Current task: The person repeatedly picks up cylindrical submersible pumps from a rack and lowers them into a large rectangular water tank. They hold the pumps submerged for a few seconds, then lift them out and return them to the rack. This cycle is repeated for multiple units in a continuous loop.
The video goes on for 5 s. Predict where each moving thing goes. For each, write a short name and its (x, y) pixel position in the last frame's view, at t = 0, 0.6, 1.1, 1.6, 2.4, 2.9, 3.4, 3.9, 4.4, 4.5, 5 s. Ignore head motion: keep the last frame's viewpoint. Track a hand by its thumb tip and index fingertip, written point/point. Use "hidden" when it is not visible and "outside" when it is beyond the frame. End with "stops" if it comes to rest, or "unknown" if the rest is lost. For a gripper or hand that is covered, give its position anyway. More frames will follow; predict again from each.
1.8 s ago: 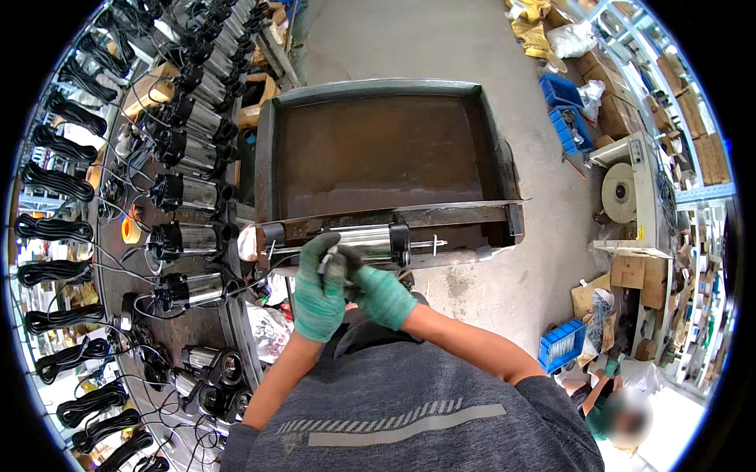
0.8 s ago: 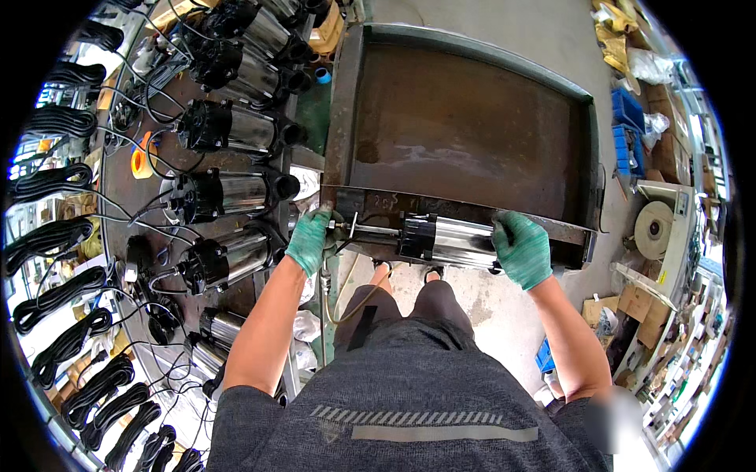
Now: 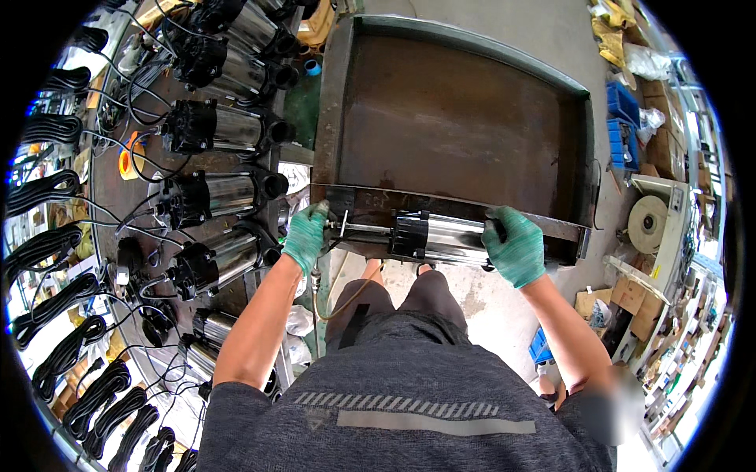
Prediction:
steel and black submersible pump: (444, 238) (459, 242) (459, 242) (459, 242) (553, 208) (496, 151) (472, 137) stops
yellowish air hose with metal nozzle: (319, 236) (459, 283) (572, 245) (588, 239) stops
metal T-handle test fitting: (357, 227) (355, 232) (355, 232) (355, 232) (451, 155) (427, 142) (412, 134) (401, 129) stops
left hand: (324, 202)/(332, 217) (451, 228)/(460, 219) (339, 253)/(332, 238) (321, 253)/(309, 238) (358, 238)/(344, 222) (392, 153)/(383, 145) (386, 150)/(372, 159) (383, 148)/(366, 157) (375, 145)/(357, 157) stops
right hand: (491, 226)/(491, 216) (440, 298)/(443, 273) (564, 267)/(568, 263) (541, 249)/(550, 233) (579, 193)/(581, 187) (524, 153)/(528, 142) (497, 143)/(501, 124) (571, 192)/(572, 185) (563, 188)/(563, 193) stops

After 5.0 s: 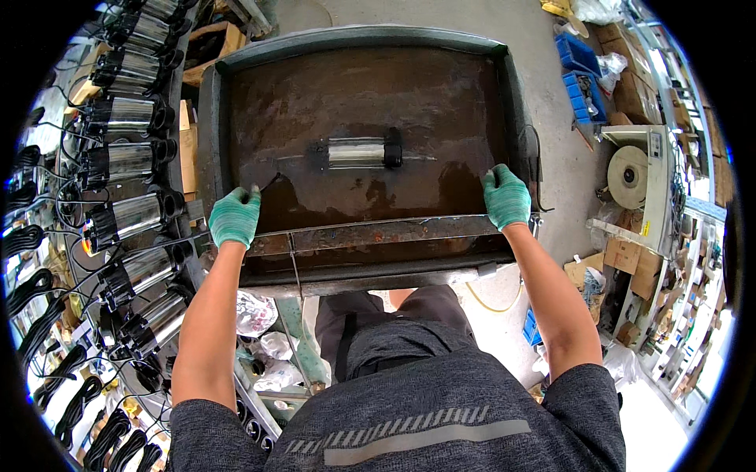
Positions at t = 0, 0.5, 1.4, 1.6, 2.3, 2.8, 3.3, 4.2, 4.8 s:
steel and black submersible pump: (356, 152) (355, 155) (355, 153) (356, 154) (351, 153) (345, 153) (357, 151) (400, 155) (385, 170)
metal T-handle test fitting: (419, 158) (419, 158) (419, 158) (419, 158) (419, 158) (419, 158) (419, 158) (416, 169) (414, 178)
left hand: (256, 187)/(247, 202) (256, 189)/(247, 202) (255, 188)/(247, 202) (256, 188)/(247, 202) (244, 191)/(238, 183) (248, 192)/(243, 185) (276, 183)/(270, 173) (383, 144)/(377, 143) (350, 161)/(340, 159)

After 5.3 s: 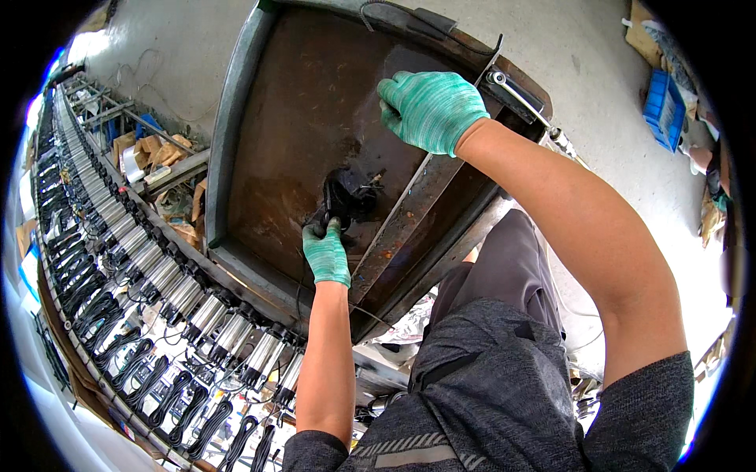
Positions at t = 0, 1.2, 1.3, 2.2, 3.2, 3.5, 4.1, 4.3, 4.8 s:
steel and black submersible pump: (348, 196) (344, 205) (344, 204) (340, 210) (344, 323) (386, 303) (386, 298) (395, 274) (397, 269)
metal T-handle test fitting: hidden hidden hidden hidden (314, 356) (354, 345) (367, 306) (369, 297) (372, 292)
metal T-handle test fitting: (374, 181) (374, 184) (374, 184) (369, 191) (406, 256) (443, 228) hidden hidden hidden
left hand: (334, 218)/(326, 227) (329, 225)/(322, 233) (328, 225)/(321, 233) (317, 235)/(312, 242) (383, 313)/(364, 320) (416, 291)/(399, 297) (366, 334)/(351, 321) (361, 320)/(350, 308) (359, 309)/(350, 298)
right hand: (391, 106)/(394, 95) (391, 106)/(394, 95) (391, 106)/(395, 94) (386, 106)/(388, 94) (421, 240)/(409, 230) (449, 222)/(443, 214) (391, 274)/(380, 261) (405, 246)/(396, 239) (404, 240)/(395, 234)

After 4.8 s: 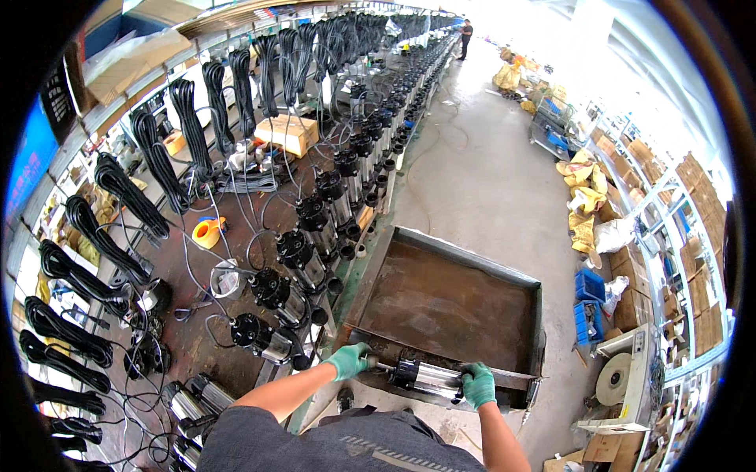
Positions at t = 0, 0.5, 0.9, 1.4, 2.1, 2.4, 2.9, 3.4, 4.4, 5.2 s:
steel and black submersible pump: (431, 379) (430, 378) (428, 379) (427, 378) (430, 379) (429, 378) (428, 377) (428, 377) (418, 370) (418, 372)
metal T-handle test fitting: (379, 366) (376, 363) (377, 366) (372, 363) (379, 362) (373, 362) (364, 335) stops
left hand: (373, 360)/(369, 350) (367, 357)/(365, 358) (361, 363)/(369, 350) (363, 348)/(361, 355) (366, 354)/(368, 349) (361, 347)/(360, 349) (340, 360)/(329, 352) (374, 352)/(386, 342) (379, 375)/(394, 348) (380, 376)/(393, 349)
right hand: (467, 376)/(464, 371) (463, 374)/(461, 370) (461, 374)/(460, 371) (462, 374)/(460, 370) (466, 377)/(464, 370) (464, 375)/(462, 368) (465, 374)/(463, 366) (461, 373)/(461, 366) (467, 393)/(469, 392) (472, 390)/(466, 384)

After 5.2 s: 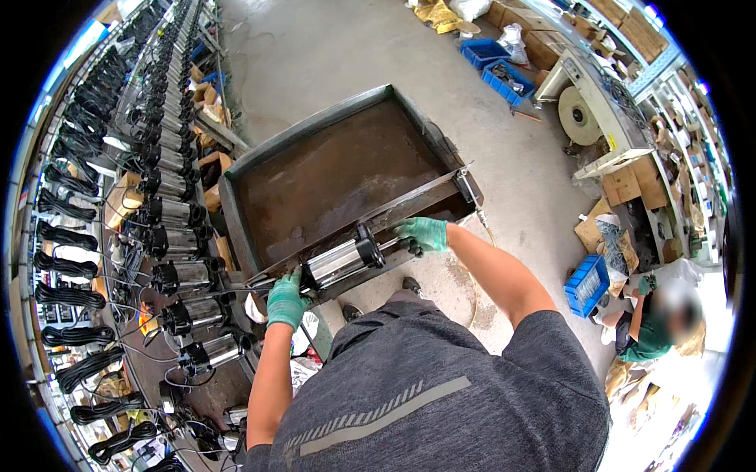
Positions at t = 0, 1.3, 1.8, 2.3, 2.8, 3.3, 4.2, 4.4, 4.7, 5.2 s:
steel and black submersible pump: (338, 263) (335, 261) (347, 261) (365, 251) (384, 233) (401, 222) (381, 234) (362, 246) (323, 283) (382, 231)
left hand: (310, 296)/(297, 265) (239, 324)/(244, 315) (186, 292)/(199, 282) (164, 318)/(171, 304) (182, 301)/(193, 283) (228, 283)/(236, 278) (190, 322)/(211, 307) (164, 341)/(181, 334) (189, 327)/(207, 326) (181, 329)/(210, 316)
right hand: (398, 237)/(390, 236) (403, 244)/(396, 240) (462, 208)/(462, 210) (423, 219)/(425, 212) (418, 232)/(414, 221) (418, 230)/(415, 219) (413, 230)/(415, 224) (403, 229)/(407, 222) (343, 257)/(348, 245) (417, 229)/(417, 221)

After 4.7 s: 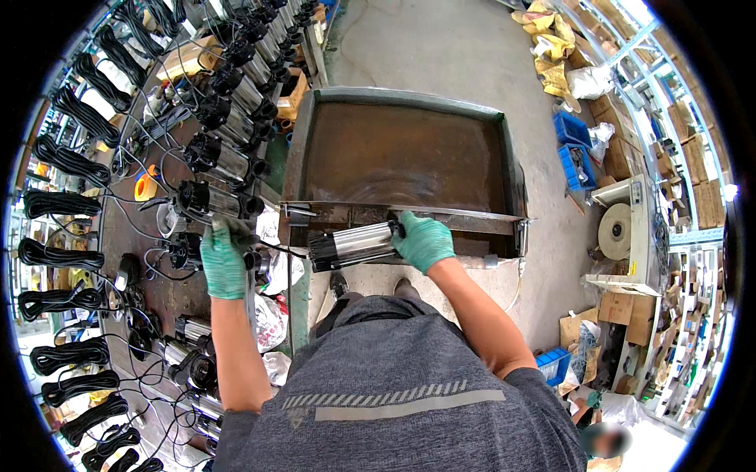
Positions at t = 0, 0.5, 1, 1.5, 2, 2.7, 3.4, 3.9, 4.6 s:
steel and black submersible pump: (358, 244) (433, 229) (323, 255) (203, 302) (212, 288) (204, 295) stops
steel and black submersible pump: (189, 251) (189, 251) (189, 251) (189, 251) (189, 251) (195, 254) (351, 240) (387, 237) (377, 234)
left hand: (214, 217)/(233, 226) (245, 216)/(282, 220) (94, 310)/(124, 298) (80, 303)/(92, 300) (159, 299)/(158, 299) (158, 240)/(172, 236) (277, 228)/(286, 225) (323, 226)/(323, 240) (352, 247)/(323, 229)
right hand: (399, 233)/(408, 224) (456, 243)/(458, 237) (392, 243)/(376, 227) (236, 292)/(237, 291) (233, 286)/(233, 281) (378, 237)/(374, 239) (396, 257)/(390, 234) (422, 230)/(428, 218) (504, 265)/(518, 268)

